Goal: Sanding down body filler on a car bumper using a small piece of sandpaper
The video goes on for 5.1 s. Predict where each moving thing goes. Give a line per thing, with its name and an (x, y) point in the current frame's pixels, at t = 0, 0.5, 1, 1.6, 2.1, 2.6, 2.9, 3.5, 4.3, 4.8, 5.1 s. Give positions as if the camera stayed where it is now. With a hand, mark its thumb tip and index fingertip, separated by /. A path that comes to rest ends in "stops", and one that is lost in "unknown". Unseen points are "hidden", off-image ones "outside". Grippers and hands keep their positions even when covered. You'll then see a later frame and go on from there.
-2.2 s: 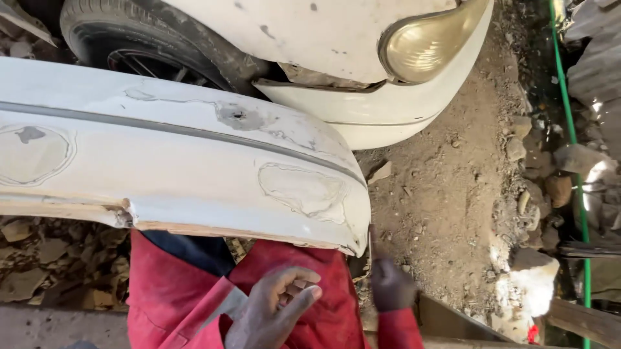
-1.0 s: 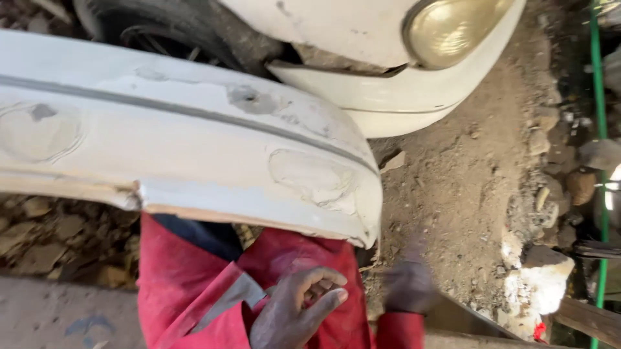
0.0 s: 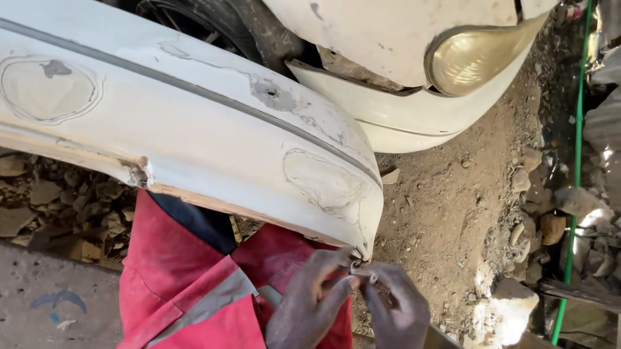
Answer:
small folded piece of sandpaper: (362, 272) (350, 223) (340, 217) (351, 225) (382, 260) (401, 274) (403, 282) (402, 279) (402, 269) (407, 273) (398, 262)
left hand: (354, 277)/(356, 247) (307, 230)/(313, 230) (307, 231)/(312, 238) (307, 234)/(312, 237) (341, 266)/(323, 218) (362, 276)/(349, 228) (356, 266)/(353, 226) (357, 247)/(362, 234) (361, 236)/(361, 225) (363, 246)/(364, 230) (337, 260)/(341, 245)
right hand: (364, 282)/(370, 266) (350, 228)/(356, 219) (340, 218)/(341, 210) (353, 231)/(357, 224) (375, 264)/(383, 260) (394, 276)/(403, 266) (397, 281)/(406, 274) (397, 280)/(404, 272) (399, 270)/(406, 262) (400, 276)/(408, 273) (393, 266)/(399, 259)

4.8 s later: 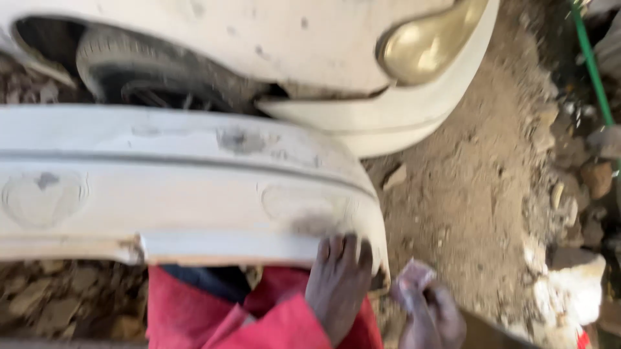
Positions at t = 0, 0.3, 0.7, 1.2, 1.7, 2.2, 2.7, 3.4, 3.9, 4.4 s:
small folded piece of sandpaper: (413, 277) (400, 268) (344, 241) (292, 227) (282, 226) (303, 234) (310, 230) (306, 229) (289, 229) (304, 232)
left hand: (360, 260)/(358, 244) (336, 282)/(336, 266) (299, 275)/(305, 274) (296, 263)/(300, 278) (290, 258)/(305, 264) (296, 258)/(307, 262) (296, 264)/(302, 268) unknown
right hand: (406, 282)/(416, 276) (395, 274)/(402, 264) (345, 242)/(344, 234) (300, 229)/(295, 224) (290, 224)/(284, 221) (309, 236)/(308, 230) (312, 232)/(310, 229) (314, 228)/(309, 227) (296, 229)/(292, 225) (310, 232)/(304, 226)

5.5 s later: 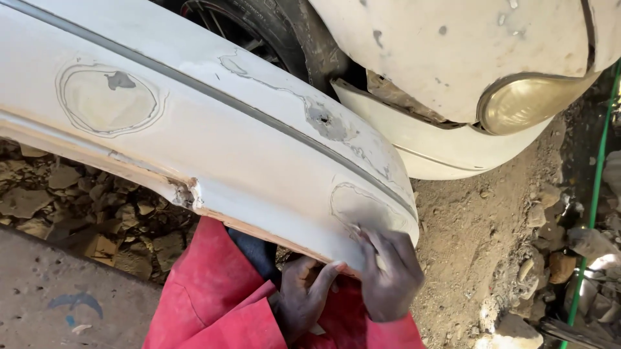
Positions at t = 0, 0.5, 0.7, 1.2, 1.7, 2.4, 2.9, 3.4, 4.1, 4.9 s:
small folded piece of sandpaper: (360, 233) (353, 217) (362, 237) (392, 273) (378, 246) (356, 239) (373, 250) (404, 260) (384, 257) (392, 262)
left hand: (340, 261)/(338, 278) (340, 261)/(342, 266) (341, 261)/(338, 272) (341, 264)/(337, 278) (342, 261)/(338, 280) (342, 263)/(336, 281) (337, 263)/(331, 283) (336, 262)/(336, 274) (337, 260)/(334, 280) (340, 264)/(337, 283)
right hand: (361, 231)/(364, 228) (360, 218)/(360, 215) (366, 240)/(370, 236) (390, 280)/(393, 271) (385, 250)/(386, 243) (364, 239)/(360, 236) (385, 253)/(379, 245) (407, 264)/(413, 259) (383, 258)/(383, 248) (397, 265)/(399, 258)

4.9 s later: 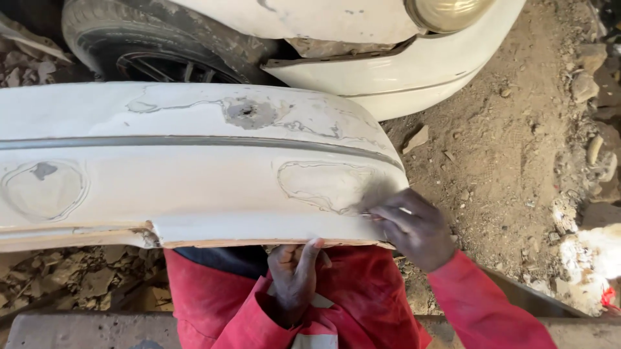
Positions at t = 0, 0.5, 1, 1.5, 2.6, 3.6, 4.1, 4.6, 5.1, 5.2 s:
small folded piece of sandpaper: (371, 215) (359, 215) (378, 216) (391, 218) (384, 209) (384, 201) (376, 203) (362, 222) (380, 202) (378, 195)
left hand: (318, 237)/(324, 256) (316, 237)/(324, 262) (316, 238)/(323, 258) (318, 238)/(324, 255) (315, 238)/(323, 255) (315, 237)/(323, 256) (323, 239)/(321, 241) (302, 248)/(308, 234) (318, 233)/(323, 253) (318, 233)/(325, 250)
right hand: (379, 216)/(374, 209) (376, 212)/(363, 208) (382, 217)/(380, 209) (400, 219)/(398, 210) (388, 209)/(387, 205) (385, 201)/(386, 195) (383, 209)/(383, 203) (363, 222)/(367, 234) (385, 206)/(384, 201) (382, 198)/(383, 193)

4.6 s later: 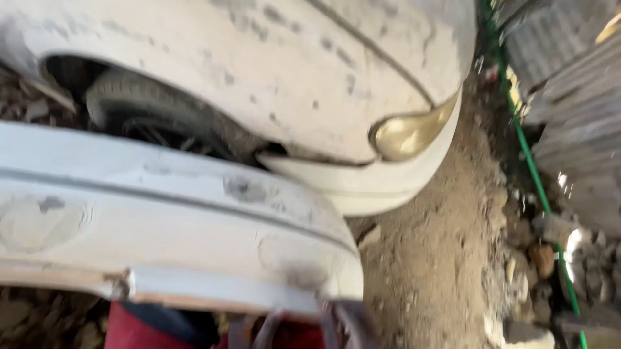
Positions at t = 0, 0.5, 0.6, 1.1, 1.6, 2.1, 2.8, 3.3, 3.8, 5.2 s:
small folded piece of sandpaper: (325, 304) (341, 288) (341, 281) (339, 289) (333, 282) (337, 290) (337, 273) (338, 286) (340, 293) (342, 267)
left hand: (269, 323)/(277, 309) (283, 311)/(285, 333) (283, 312)/(286, 331) (284, 312)/(283, 340) (279, 314)/(282, 326) (283, 312)/(284, 337) (283, 315)/(284, 337) (281, 315)/(288, 323) (278, 318)/(287, 327) (282, 316)/(287, 328)
right hand: (326, 304)/(328, 317) (345, 292)/(344, 287) (343, 284)/(344, 280) (342, 292)/(344, 287) (338, 286)/(336, 280) (340, 294)/(341, 289) (341, 284)/(343, 281) (340, 286)/(344, 287) (342, 291)/(345, 293) (341, 269)/(347, 269)

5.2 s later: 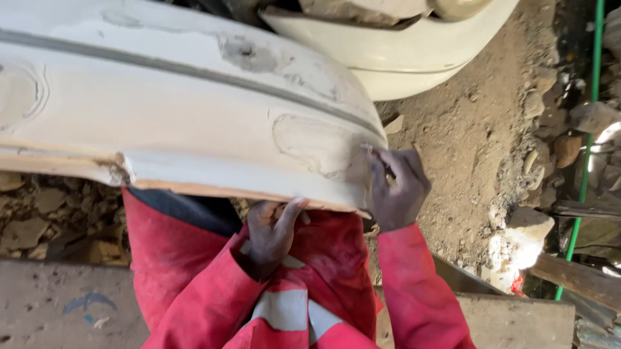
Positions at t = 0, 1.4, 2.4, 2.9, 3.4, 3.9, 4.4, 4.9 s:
small folded piece of sandpaper: (371, 151) (370, 232) (360, 173) (361, 172) (368, 157) (378, 135) (368, 157) (374, 145)
left hand: (303, 201)/(308, 213) (361, 248)/(365, 242) (319, 204)/(318, 207) (320, 202)/(325, 211) (319, 205)/(321, 217) (319, 206)/(321, 221) (319, 206)/(320, 208) (319, 205)/(323, 203)
right hand: (370, 154)/(377, 153) (365, 241)/(366, 226) (356, 177)/(364, 177) (361, 171)/(368, 176) (367, 158)/(374, 163) (372, 140)/(378, 148) (361, 157)/(368, 164) (369, 145)/(376, 153)

